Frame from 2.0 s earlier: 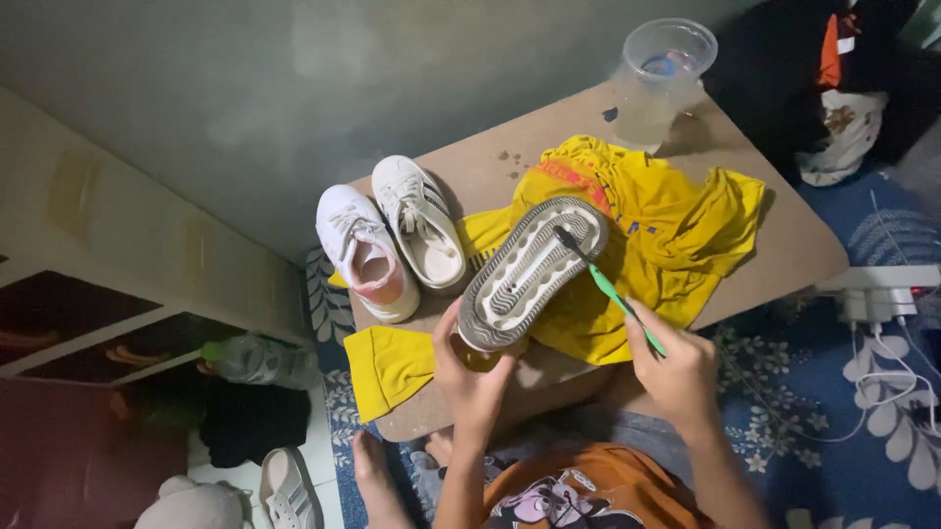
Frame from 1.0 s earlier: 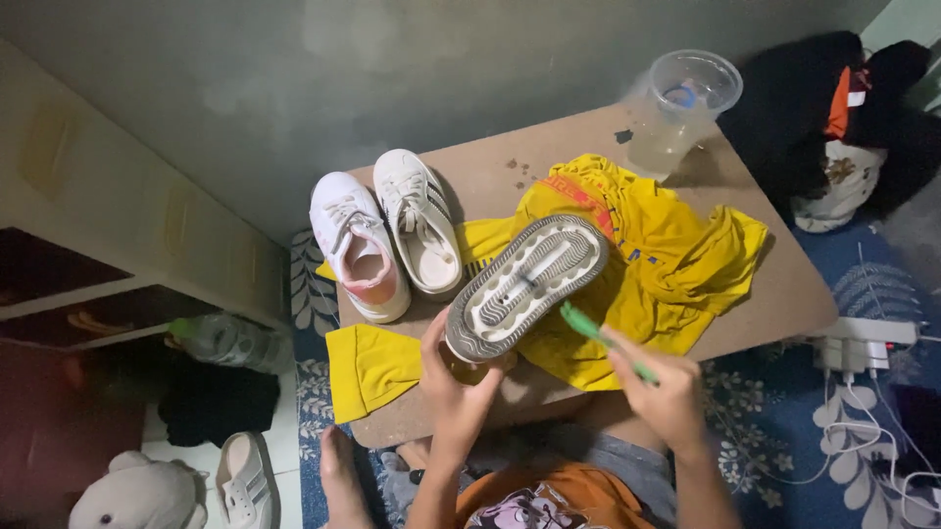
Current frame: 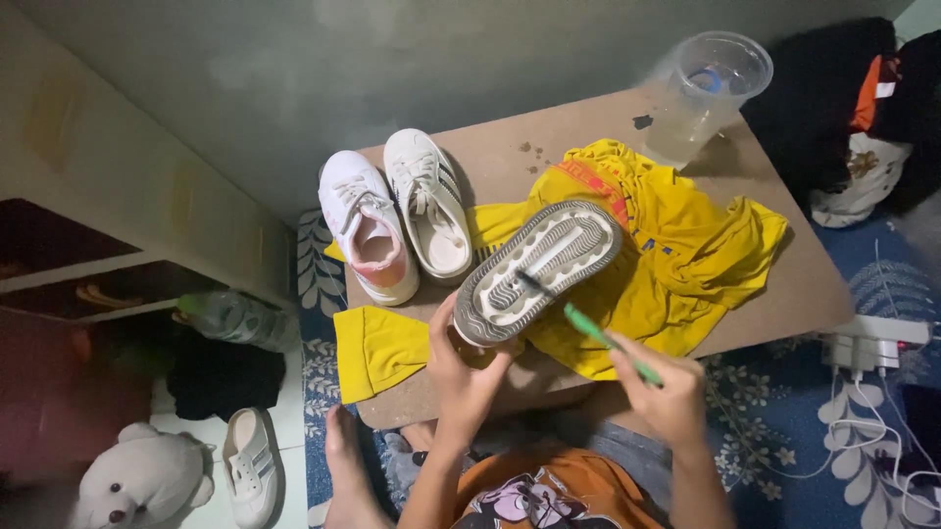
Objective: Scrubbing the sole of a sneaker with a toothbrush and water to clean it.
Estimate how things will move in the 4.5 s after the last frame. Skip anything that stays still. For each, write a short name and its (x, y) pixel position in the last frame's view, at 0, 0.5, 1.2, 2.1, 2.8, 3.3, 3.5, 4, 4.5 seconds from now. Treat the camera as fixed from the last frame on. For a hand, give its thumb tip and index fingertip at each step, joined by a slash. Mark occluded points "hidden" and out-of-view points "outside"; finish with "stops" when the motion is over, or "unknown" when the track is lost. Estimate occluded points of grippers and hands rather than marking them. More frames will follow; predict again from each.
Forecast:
green and black toothbrush: (585, 323) (595, 316) (617, 284) (617, 267) (623, 257) (561, 316) (569, 308) (603, 278) (567, 330)
left hand: (515, 345)/(456, 296) (518, 333)/(456, 296) (525, 329)/(471, 276) (506, 322)/(459, 278) (497, 335)/(456, 276) (494, 331)/(454, 277) (495, 335)/(456, 275) (499, 343)/(460, 285) (502, 344)/(461, 283)
right hand: (615, 357)/(614, 331) (621, 350)/(618, 329) (638, 321)/(640, 303) (640, 306)/(641, 284) (641, 292)/(653, 275) (595, 353)/(590, 322) (604, 337)/(603, 311) (624, 315)/(630, 292) (601, 362)/(594, 332)

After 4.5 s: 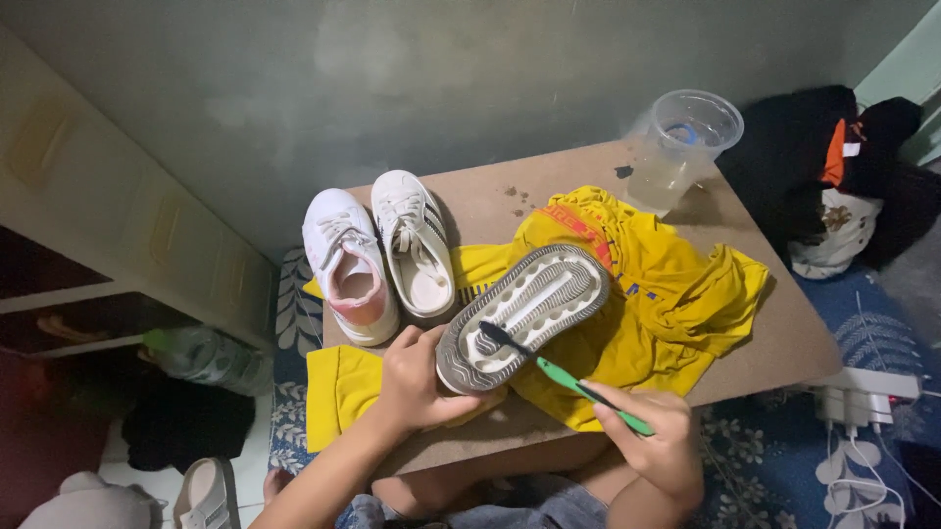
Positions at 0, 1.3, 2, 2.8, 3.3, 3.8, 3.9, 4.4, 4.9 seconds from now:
green and black toothbrush: (560, 376) (588, 350) (609, 312) (606, 320) (603, 324) (588, 348) (607, 319) (592, 346) (584, 364)
right hand: (595, 411)/(588, 379) (620, 379)/(623, 349) (626, 353)/(633, 329) (624, 359)/(627, 333) (628, 362)/(631, 337) (620, 379)/(622, 352) (627, 362)/(633, 337) (622, 384)/(621, 354) (619, 396)/(615, 367)

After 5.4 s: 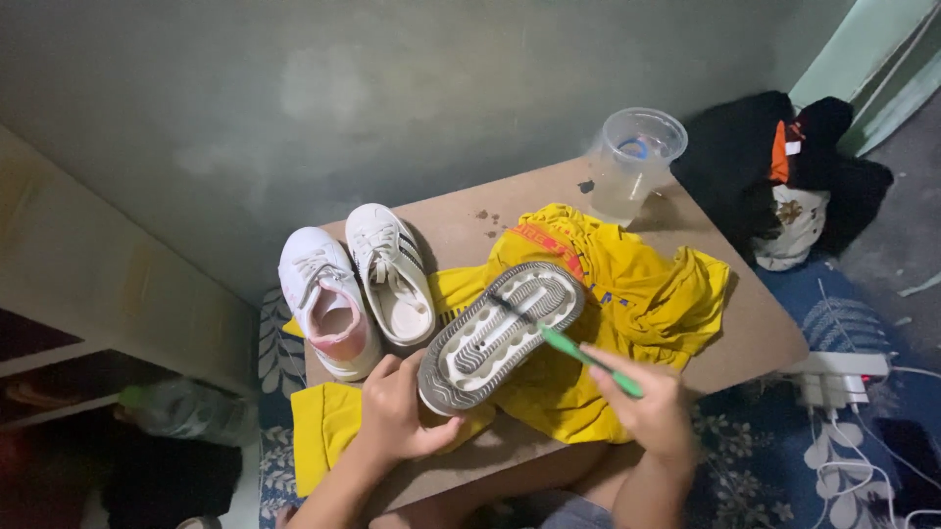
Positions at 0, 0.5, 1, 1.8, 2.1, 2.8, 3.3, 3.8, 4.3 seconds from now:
green and black toothbrush: (563, 342) (677, 133) (643, 163) (552, 372) (546, 374) (535, 400) (577, 354) (558, 383) (577, 347)
right hand: (595, 373)/(593, 344) (722, 160)/(726, 145) (649, 139)/(656, 136) (602, 423)/(592, 382) (597, 426)/(582, 387) (580, 455)/(565, 410) (605, 411)/(599, 375) (598, 415)/(591, 394) (609, 389)/(605, 359)

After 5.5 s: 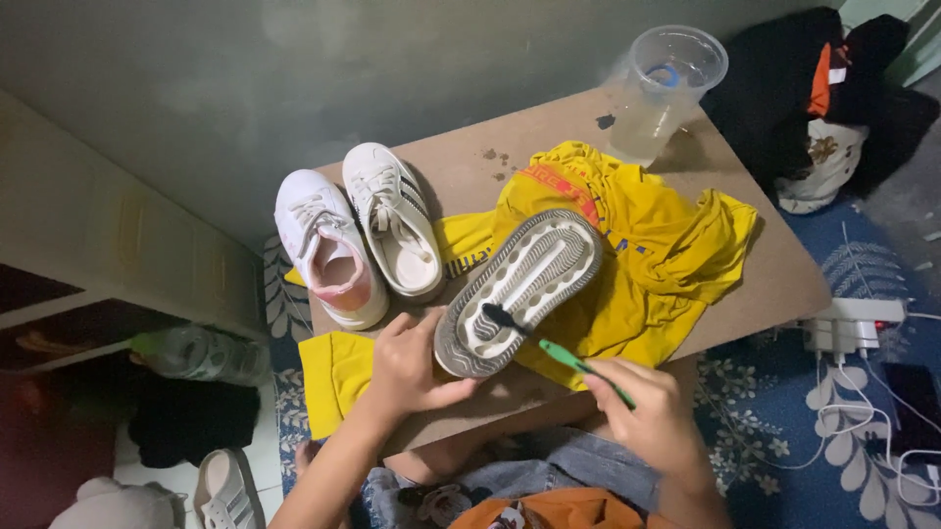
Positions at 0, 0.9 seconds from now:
right hand: (589, 386)/(584, 368) (584, 381)/(586, 387)

